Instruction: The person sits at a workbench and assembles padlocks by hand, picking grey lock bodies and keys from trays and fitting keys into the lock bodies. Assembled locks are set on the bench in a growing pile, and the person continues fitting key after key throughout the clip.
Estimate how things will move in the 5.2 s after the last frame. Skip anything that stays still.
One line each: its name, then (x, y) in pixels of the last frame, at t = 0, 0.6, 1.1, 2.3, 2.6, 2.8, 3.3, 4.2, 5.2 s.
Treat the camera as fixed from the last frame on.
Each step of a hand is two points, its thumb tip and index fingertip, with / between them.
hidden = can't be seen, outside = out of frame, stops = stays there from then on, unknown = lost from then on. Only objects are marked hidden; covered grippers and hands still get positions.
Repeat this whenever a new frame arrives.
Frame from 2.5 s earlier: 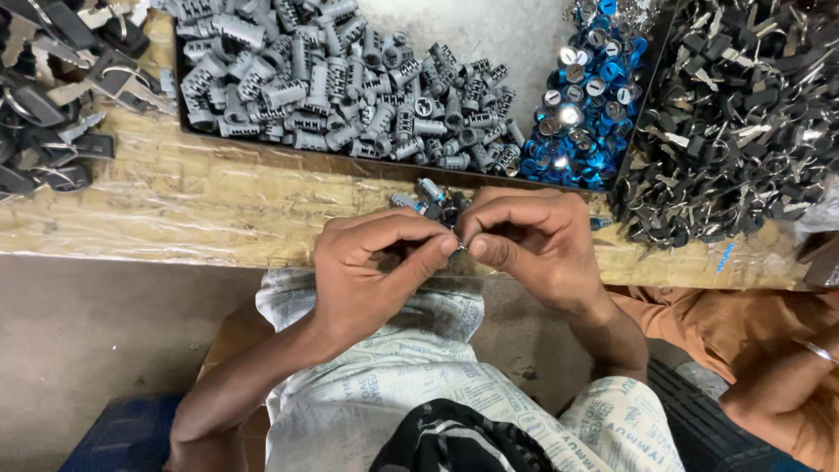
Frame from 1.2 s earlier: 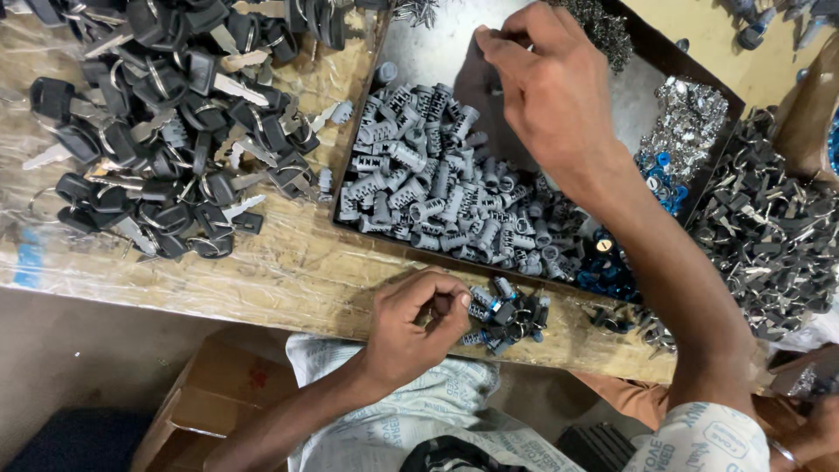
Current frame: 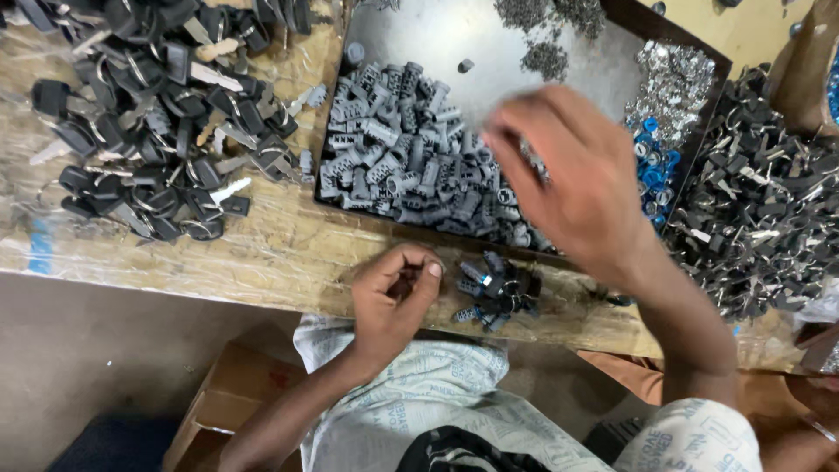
grey lock cylinder: hidden hidden hidden hidden hidden (524, 147) (544, 300) (500, 328) (483, 325)
tiny metal lock shutter: hidden (488, 336) (485, 330) (483, 318) hidden hidden hidden hidden hidden
left hand: (435, 265)/(436, 271) (472, 328)/(483, 332) (475, 329)/(477, 328) (474, 324)/(481, 317) (444, 286)/(448, 286) (434, 271)/(432, 273) (468, 299)/(480, 309) (495, 328)/(479, 329) (466, 327)/(472, 317)
right hand: (482, 136)/(497, 123) (495, 338)/(511, 340) (505, 342)/(502, 335) (492, 322)/(498, 313) (543, 204)/(547, 192) (517, 152)/(522, 127) (552, 291)/(557, 272) (497, 335)/(510, 318) (477, 341)/(494, 323)

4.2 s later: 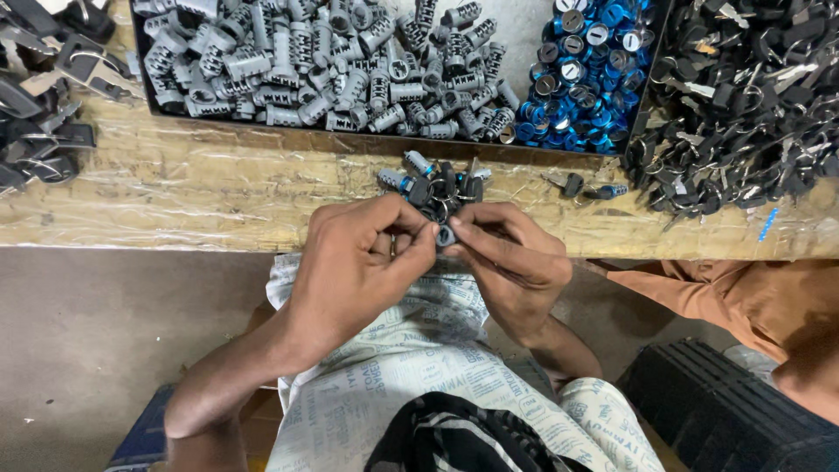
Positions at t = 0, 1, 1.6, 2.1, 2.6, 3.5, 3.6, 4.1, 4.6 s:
bunch of black keys with lock cylinders: (438, 190) (438, 190) (438, 190) (438, 190) (438, 190) (438, 190) (438, 190) (428, 204) (433, 206)
grey lock cylinder: (444, 236) (424, 236) (365, 215) (368, 197) (362, 185) (427, 295) (419, 291) (370, 200) (379, 212)
blue lock cap: hidden hidden hidden hidden outside (430, 291) (421, 286) (375, 197) (386, 208)
left hand: (431, 235)/(416, 239) (406, 241)/(410, 228) (359, 206)/(360, 193) (368, 198)/(364, 181) (358, 187)/(361, 168) (435, 304)/(444, 288) (440, 285)/(451, 274) (381, 198)/(378, 185) (393, 212)/(395, 200)
right hand: (450, 247)/(454, 223) (424, 255)/(431, 229) (526, 52)/(512, 52) outside outside (431, 297)/(442, 293) (435, 288)/(442, 291) (443, 211)/(451, 200) (442, 230)/(448, 217)

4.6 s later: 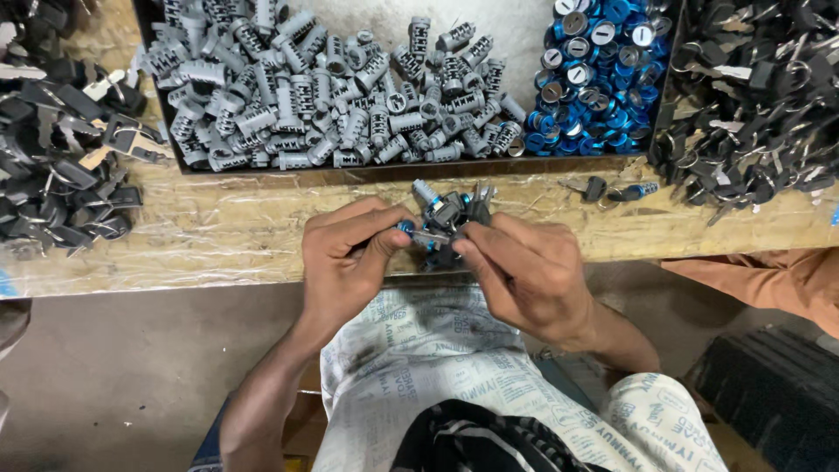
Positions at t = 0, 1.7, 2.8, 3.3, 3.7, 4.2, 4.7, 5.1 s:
left hand: (413, 231)/(414, 218) (340, 201)/(348, 197) (395, 226)/(406, 221) (435, 290)/(446, 281) (379, 210)/(378, 202) (390, 212)/(387, 208) (384, 208)/(382, 207) (377, 207)/(381, 213)
right hand: (462, 245)/(466, 232) outside outside (457, 290)/(448, 285) outside outside outside outside

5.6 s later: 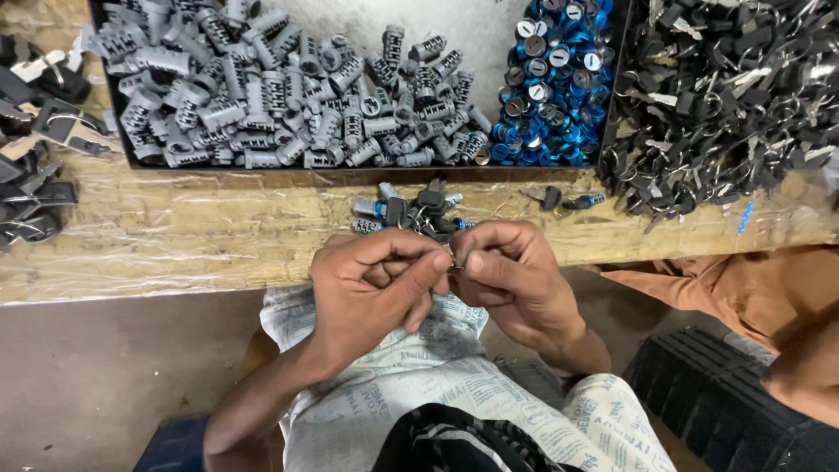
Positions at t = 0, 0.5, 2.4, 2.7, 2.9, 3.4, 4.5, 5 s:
tiny metal lock shutter: (454, 261) (456, 259) hidden hidden hidden (464, 265) (431, 263) hidden
left hand: (435, 258)/(441, 260) (443, 262)/(445, 262) (356, 207)/(347, 203) (341, 199)/(339, 204) (366, 212)/(373, 213) (448, 266)/(457, 263) (423, 267)/(422, 262) (396, 254)/(403, 252)
right hand: (481, 260)/(465, 263) (478, 252)/(457, 260) outside outside (442, 198)/(441, 205) (467, 277)/(476, 274) (442, 265)/(435, 259) (419, 258)/(415, 238)

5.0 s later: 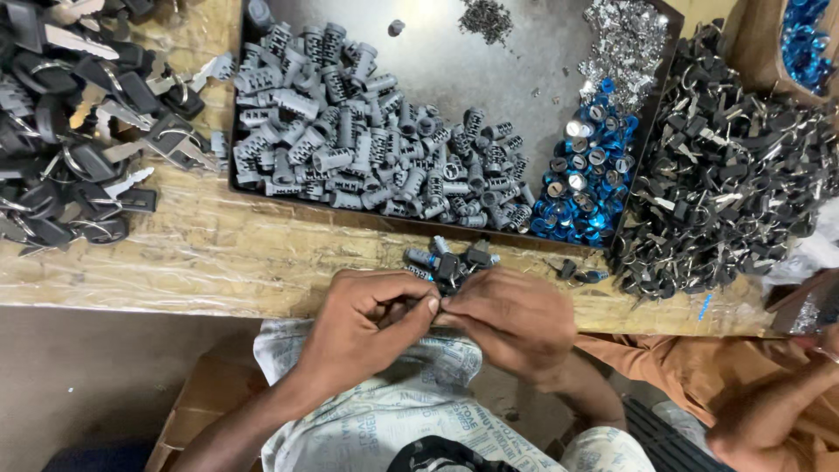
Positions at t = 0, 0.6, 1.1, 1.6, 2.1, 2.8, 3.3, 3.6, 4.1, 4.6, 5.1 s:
grey lock cylinder: hidden (489, 83) (477, 313) (464, 318) (442, 315) (366, 269) (369, 267) (360, 265) (450, 336) (435, 386) (385, 324)
blue lock cap: hidden hidden hidden hidden hidden hidden hidden (543, 121) (497, 318) (441, 375) (388, 321)
left hand: (430, 304)/(436, 304) (386, 257)/(383, 261) (457, 304)/(463, 318) (450, 315)/(441, 326) (432, 311)/(421, 318) (362, 266)/(360, 255) (368, 268)/(361, 257) (355, 264)/(350, 250) (434, 337)/(441, 330) (431, 378)/(432, 352) (394, 322)/(393, 307)
right hand: (456, 313)/(459, 295) (482, 88)/(492, 57) (475, 318)/(485, 292) (466, 324)/(479, 302) (443, 326)/(451, 302) (588, 149)/(588, 142) (551, 125)/(560, 124) (563, 130)/(569, 113) (503, 316)/(508, 319) (423, 407)/(451, 360) (455, 322)/(460, 311)

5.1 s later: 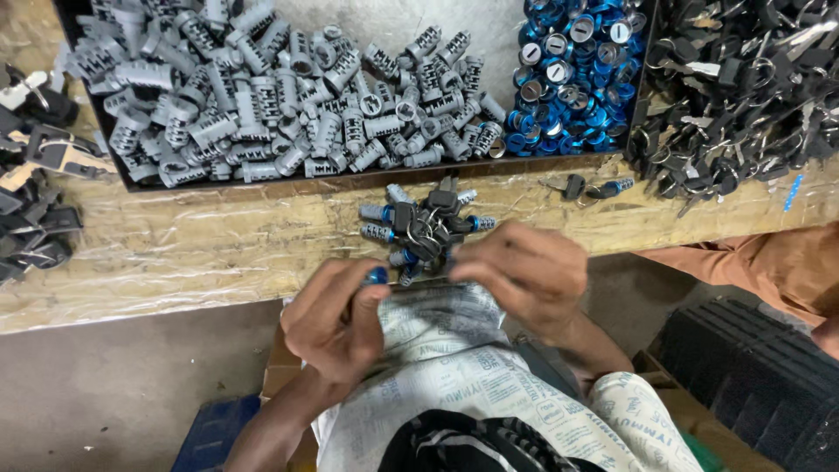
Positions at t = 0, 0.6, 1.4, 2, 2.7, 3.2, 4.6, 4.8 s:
bunch of black keys with lock cylinders: (425, 226) (428, 232) (443, 242) (431, 233) (419, 215) stops
grey lock cylinder: (374, 279) (345, 239) (402, 215) (419, 211) hidden hidden hidden hidden
blue lock cap: (378, 275) (350, 234) (408, 211) (428, 208) hidden hidden hidden hidden
tiny metal lock shutter: hidden hidden hidden hidden hidden (406, 243) (417, 231) (443, 249)
left hand: (382, 276)/(380, 261) (358, 235)/(348, 222) (418, 219)/(415, 199) (406, 220)/(425, 192) (385, 216)/(378, 199) (399, 247)/(415, 237) (402, 230)/(412, 241) (428, 245)/(433, 252)
right hand: (446, 265)/(447, 253) (466, 239)/(484, 218) (464, 225)/(479, 209) (446, 209)/(448, 200) outside (440, 247)/(424, 237) (484, 256)/(481, 243) (460, 252)/(451, 243)

